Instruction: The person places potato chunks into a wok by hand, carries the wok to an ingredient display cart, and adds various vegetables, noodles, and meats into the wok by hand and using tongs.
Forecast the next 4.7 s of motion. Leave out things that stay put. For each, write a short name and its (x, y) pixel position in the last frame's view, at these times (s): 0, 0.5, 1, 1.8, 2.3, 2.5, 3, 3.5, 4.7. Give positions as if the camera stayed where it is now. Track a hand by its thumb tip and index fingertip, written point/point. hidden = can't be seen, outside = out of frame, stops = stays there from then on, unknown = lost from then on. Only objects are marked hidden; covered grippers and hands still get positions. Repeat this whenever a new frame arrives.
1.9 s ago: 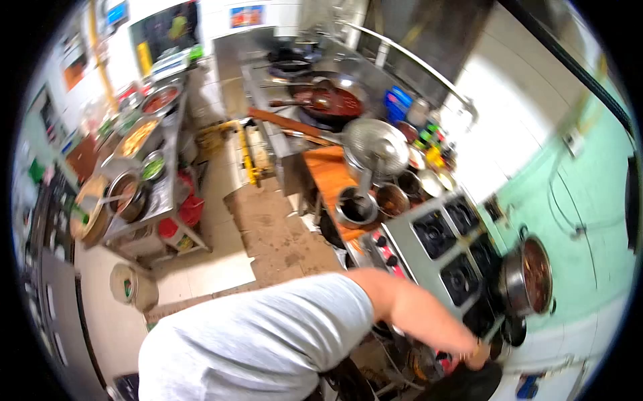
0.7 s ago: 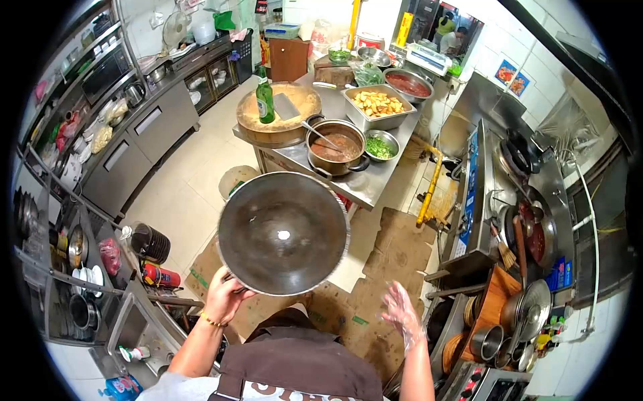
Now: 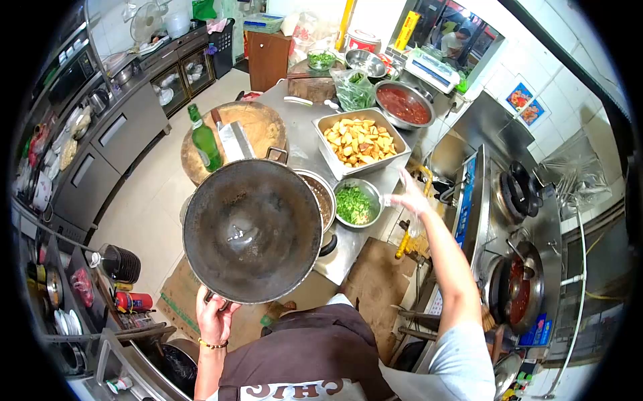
black wok: (253, 231) (317, 180) (333, 172) (333, 164) (338, 164) (331, 164) (328, 162) (333, 160) (340, 160)
handful of potato chunks: hidden hidden (374, 148) (382, 139) (332, 167) (327, 168) (324, 165) (328, 164) hidden
handful of potato chunks: hidden hidden hidden hidden hidden hidden (364, 155) (365, 127) hidden
left hand: (221, 299)/(218, 280) (318, 243)/(308, 228) (343, 226)/(332, 215) (338, 211)/(327, 200) (338, 210)/(327, 199) (336, 213)/(323, 201) (332, 212)/(322, 201) (335, 206)/(325, 196) (343, 206)/(331, 194)
right hand: (384, 201)/(400, 167) (375, 159)/(368, 132) (376, 160)/(369, 138) (374, 136)/(369, 131) (368, 141)/(349, 121) (372, 161)/(350, 140) (366, 160)/(356, 152) (365, 132)/(353, 126) (376, 128)/(370, 127)

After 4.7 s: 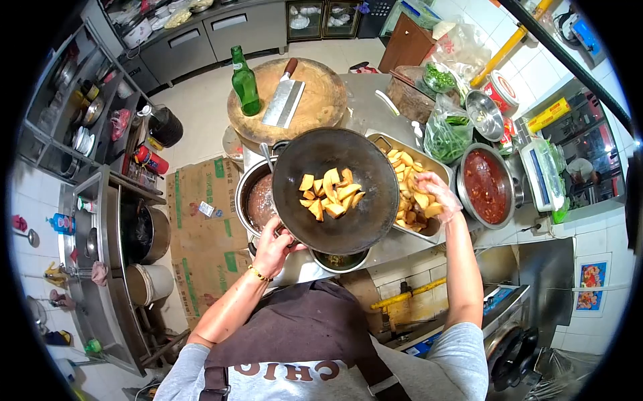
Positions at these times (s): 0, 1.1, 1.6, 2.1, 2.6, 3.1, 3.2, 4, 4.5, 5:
black wok: (336, 190) (336, 184) (337, 192) (263, 194) (119, 205) (100, 173) (99, 155) (189, 16) outside outside
handful of potato chunks: (425, 199) (360, 185) (351, 192) hidden hidden hidden hidden hidden hidden hidden
left hand: (293, 236)/(296, 216) (294, 230)/(297, 210) (294, 237)/(298, 214) (222, 251)/(223, 228) (109, 257)/(108, 243) (87, 214)/(87, 204) (86, 191)/(87, 181) (162, 33)/(167, 28) outside outside
right hand: (420, 187)/(418, 181) (377, 196)/(371, 178) (362, 195)/(355, 182) (419, 188)/(423, 164) (247, 194)/(257, 182) (138, 138)/(142, 138) (150, 120)/(152, 121) (238, 46)/(239, 46) (288, 13)/(289, 14) outside

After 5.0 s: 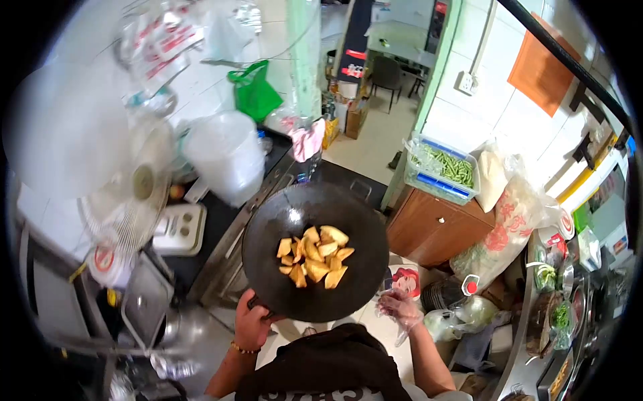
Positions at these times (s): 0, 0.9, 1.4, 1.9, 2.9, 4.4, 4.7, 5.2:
black wok: (315, 252) (387, 59) (392, 63) (399, 71) (449, 73) (464, 80) stops
left hand: (264, 311)/(265, 286) (372, 67)/(372, 64) (372, 67)/(373, 64) (384, 70)/(385, 69) (443, 72)/(442, 72) (462, 80)/(459, 79) stops
right hand: (385, 297)/(384, 297) (387, 96)/(388, 96) (410, 103)/(409, 103) (426, 100)/(426, 102) (473, 98)/(473, 100) (480, 85)/(479, 86) (478, 78)/(477, 78) (466, 73)/(466, 73)

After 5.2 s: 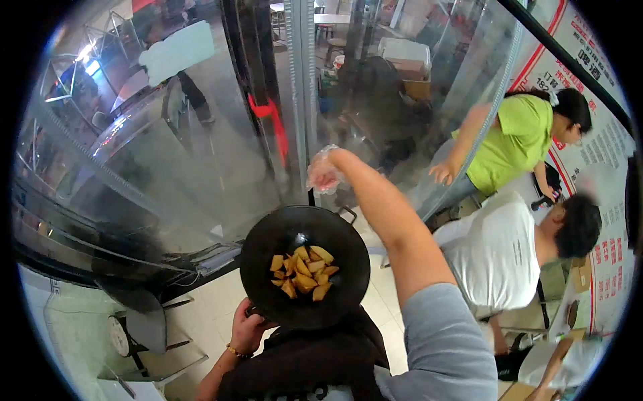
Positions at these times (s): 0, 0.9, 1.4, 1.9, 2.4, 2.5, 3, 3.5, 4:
black wok: (304, 267) (289, 280) (284, 320) (262, 268) (205, 221) (194, 219) (153, 192) (120, 177) (92, 216)
clear plastic strip curtain: (367, 110) (303, 103) (392, 128) (428, 152) hidden hidden hidden hidden hidden
left hand: (263, 319)/(265, 297) (268, 329)/(265, 310) (301, 368)/(280, 354) (295, 325)/(272, 319) (210, 278)/(197, 272) (198, 272)/(187, 268) (162, 225)/(155, 223) (125, 196)/(122, 196) (110, 206)/(106, 214)
right hand: (311, 183)/(314, 184) (288, 144)/(287, 151) (340, 220)/(324, 210) (452, 127)/(444, 110) (407, 165)/(403, 165) (376, 162)/(371, 161) (228, 178)/(225, 178) (173, 155)/(174, 157) (117, 171)/(117, 173)

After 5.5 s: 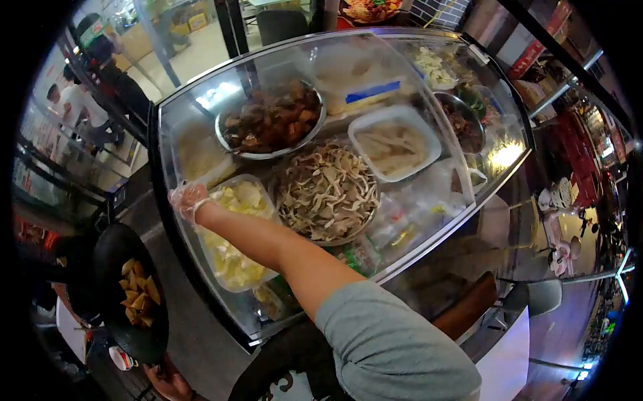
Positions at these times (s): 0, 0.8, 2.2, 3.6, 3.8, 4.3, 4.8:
black wok: (131, 293) (202, 246) (220, 247) (305, 198) (324, 168) (453, 126) (450, 150)
sliding glass cart lid with handle: (306, 175) (387, 135) (427, 123) (432, 119) stops
left hand: (146, 362)/(144, 353) (203, 337)/(187, 318) (225, 330)/(208, 314) (296, 291)/(275, 273) (329, 267)/(308, 252) (490, 202)/(469, 188) (488, 218)/(470, 210)
right hand: (181, 202)/(179, 200) (331, 129)/(335, 114) (416, 105)/(415, 106) (517, 171)/(513, 170) (531, 157)/(529, 159) (527, 125)/(526, 127) (488, 109)/(484, 107)

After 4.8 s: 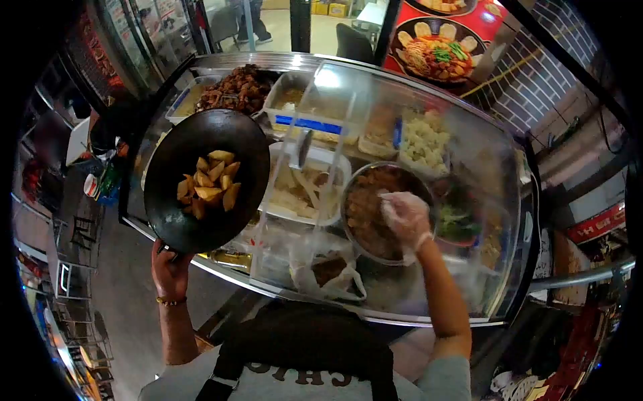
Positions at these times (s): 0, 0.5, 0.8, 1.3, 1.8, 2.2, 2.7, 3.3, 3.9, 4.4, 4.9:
black wok: (207, 181) (182, 190) (197, 193) (186, 215) (178, 231) (186, 196) (177, 182) (190, 189) (188, 201) (191, 200) (172, 205)
sliding glass cart lid with handle: (377, 190) (377, 190) (377, 190) (377, 190) (369, 185) (371, 168) (372, 177) stops
left hand: (168, 252)/(166, 229) (152, 242)/(150, 224) (164, 240)/(163, 228) (163, 276)/(156, 257) (161, 294)/(153, 278) (155, 247)/(155, 231) (145, 222)/(151, 207) (146, 229)/(151, 211) (148, 241)/(154, 224) (151, 236)/(159, 226) (147, 233)/(154, 225)
right hand: (392, 204)/(388, 196) (321, 166)/(322, 162) (416, 194)/(416, 189) (346, 163)/(345, 158) (276, 146)/(271, 139) (268, 121)/(267, 118) (234, 163)/(237, 163) (231, 233)/(234, 232) (223, 256)/(214, 244) (220, 236)/(235, 225) (507, 188)/(513, 184)

